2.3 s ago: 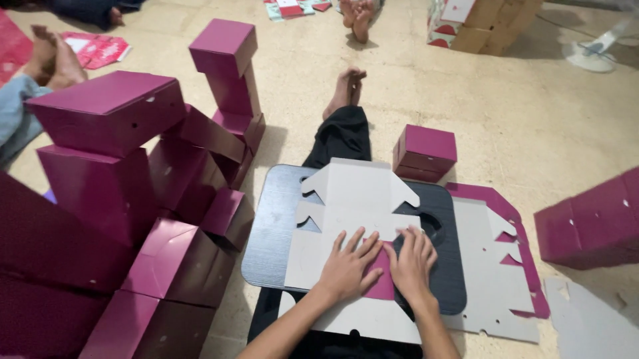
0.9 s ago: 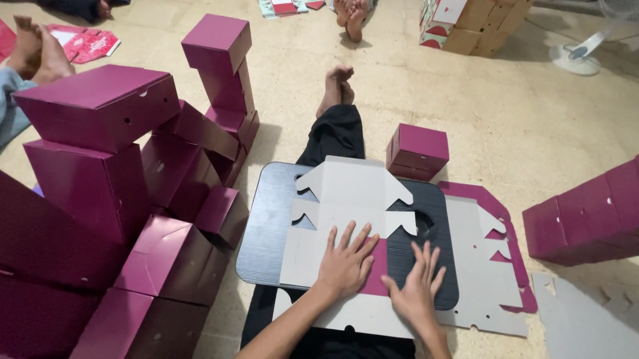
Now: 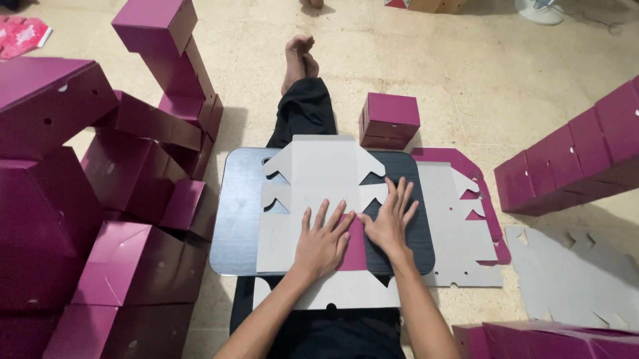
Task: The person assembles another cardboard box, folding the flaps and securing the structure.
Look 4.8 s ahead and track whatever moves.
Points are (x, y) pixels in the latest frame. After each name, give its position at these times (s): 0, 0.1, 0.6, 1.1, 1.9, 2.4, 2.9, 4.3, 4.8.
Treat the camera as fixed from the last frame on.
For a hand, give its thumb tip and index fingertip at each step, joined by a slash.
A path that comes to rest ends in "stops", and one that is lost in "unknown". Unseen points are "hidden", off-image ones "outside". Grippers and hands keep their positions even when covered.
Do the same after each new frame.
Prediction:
flat grey and magenta cardboard box blank: (324, 207) (324, 206) (322, 209) (325, 210) (323, 202) (328, 195) (326, 191) stops
left hand: (348, 233)/(355, 214) (350, 232)/(355, 212) (346, 234)/(351, 210) (294, 234)/(278, 203) (298, 231)/(304, 214) (306, 226)/(306, 208) (304, 222)/(304, 209) (301, 245)/(302, 199) (302, 236)/(303, 201)
right hand: (358, 218)/(388, 180) (358, 214)/(386, 177) (359, 265)/(378, 232) (305, 261)/(308, 232) (325, 240)/(340, 210) (319, 242)/(324, 195) (310, 246)/(316, 198) stops

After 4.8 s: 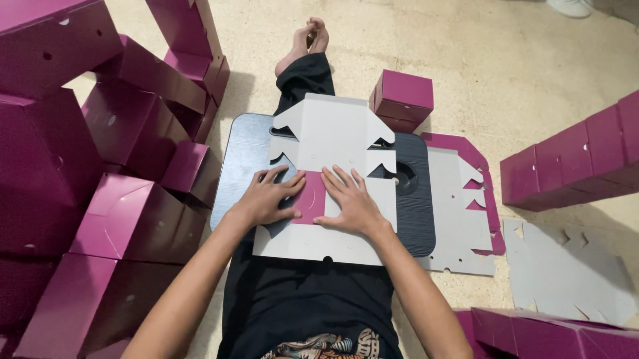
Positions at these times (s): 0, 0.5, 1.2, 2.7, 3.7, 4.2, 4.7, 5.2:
left hand: (303, 216)/(306, 182) (299, 186)/(305, 177) (301, 230)/(308, 179) (313, 211)/(321, 191) (311, 206)/(324, 192) (306, 206)/(319, 194) (305, 210)/(306, 207) (312, 218)/(318, 197)
right hand: (312, 223)/(320, 176) (310, 224)/(319, 177) (310, 223)/(320, 177) (351, 225)/(351, 193) (353, 230)/(358, 192) (355, 234)/(360, 186) (285, 231)/(297, 173) (344, 234)/(364, 184)

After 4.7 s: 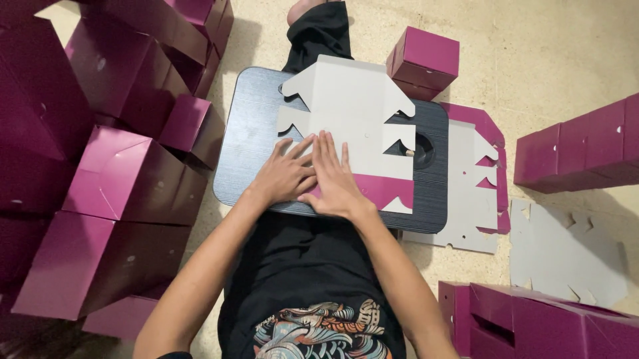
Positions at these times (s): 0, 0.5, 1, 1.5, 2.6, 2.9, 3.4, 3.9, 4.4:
flat grey and magenta cardboard box blank: (345, 139) (346, 136) (347, 138) (350, 139) (350, 140) (350, 141) (378, 150) (369, 171) (382, 163)
left hand: (318, 180)/(318, 176) (326, 189)/(333, 166) (381, 228)/(368, 193) (320, 217)/(322, 198) (324, 222)/(319, 197) (322, 220)/(318, 199) (329, 169)/(305, 149) (294, 154)/(278, 122) (296, 246)/(304, 190)
right hand: (296, 201)/(313, 139) (358, 207)/(383, 155) (364, 206)/(388, 158) (366, 206)/(390, 160) (350, 207)/(374, 154) (378, 208)/(387, 169) (349, 222)/(343, 215) (308, 196)/(313, 158) (323, 189)/(324, 153)

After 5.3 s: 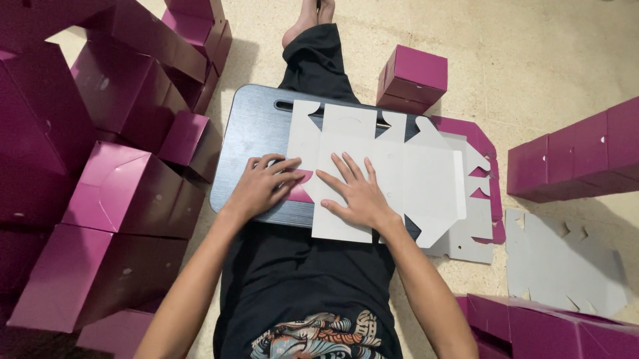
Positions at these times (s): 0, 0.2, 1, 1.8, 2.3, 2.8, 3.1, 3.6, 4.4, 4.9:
left hand: (291, 184)/(301, 177) (290, 186)/(295, 182) (294, 183)/(297, 180) (293, 186)/(293, 179) (287, 200)/(293, 179) (285, 201)/(293, 178) (284, 203)/(294, 179) (313, 113)/(304, 113) (324, 172)/(312, 141) (314, 182)/(306, 158)
right hand: (320, 203)/(316, 172) (318, 203)/(318, 174) (283, 201)/(293, 148) (300, 206)/(299, 155) (300, 204)/(300, 152) (295, 204)/(301, 150) (302, 205)/(301, 152) (297, 196)/(310, 144) (335, 141)/(328, 138) (315, 131)/(324, 111)

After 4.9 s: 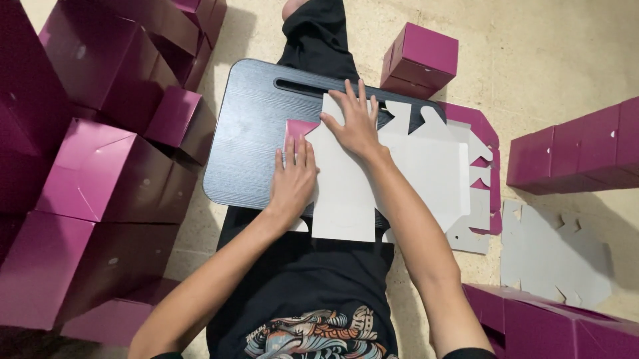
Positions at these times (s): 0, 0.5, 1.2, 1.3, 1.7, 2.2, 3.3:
left hand: (316, 170)/(309, 144) (345, 200)/(310, 147) (345, 194)/(305, 147) stops
right hand: (319, 114)/(330, 92) (321, 114)/(341, 83) (315, 119)/(343, 82) (314, 120)/(342, 83) (314, 122)/(341, 82) (308, 119)/(328, 75) (306, 121)/(330, 70)

